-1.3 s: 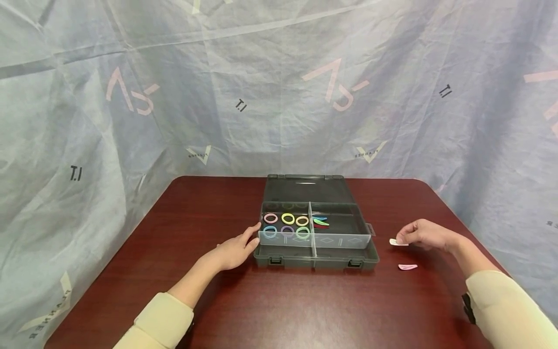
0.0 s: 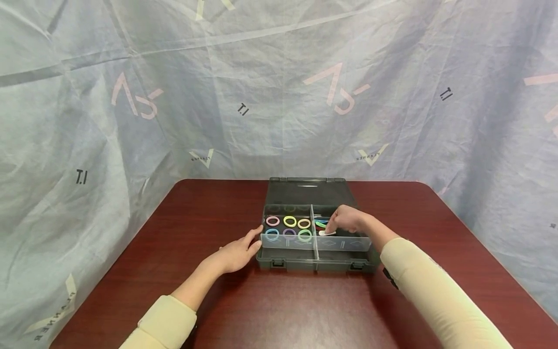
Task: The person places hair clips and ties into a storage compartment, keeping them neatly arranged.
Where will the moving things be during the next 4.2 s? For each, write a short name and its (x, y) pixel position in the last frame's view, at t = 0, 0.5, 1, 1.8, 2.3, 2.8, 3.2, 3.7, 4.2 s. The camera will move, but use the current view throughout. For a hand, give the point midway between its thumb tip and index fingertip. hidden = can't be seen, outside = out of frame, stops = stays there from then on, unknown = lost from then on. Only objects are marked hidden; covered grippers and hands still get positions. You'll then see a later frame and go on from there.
pink hair clip: (409, 269) (409, 269) (409, 269) (409, 269) (409, 269) (409, 269) (409, 270) (411, 268) (398, 247)
right hand: (330, 231) (328, 234) (333, 235) (362, 210) (404, 244) (412, 265) (413, 270) (414, 269) (402, 249)

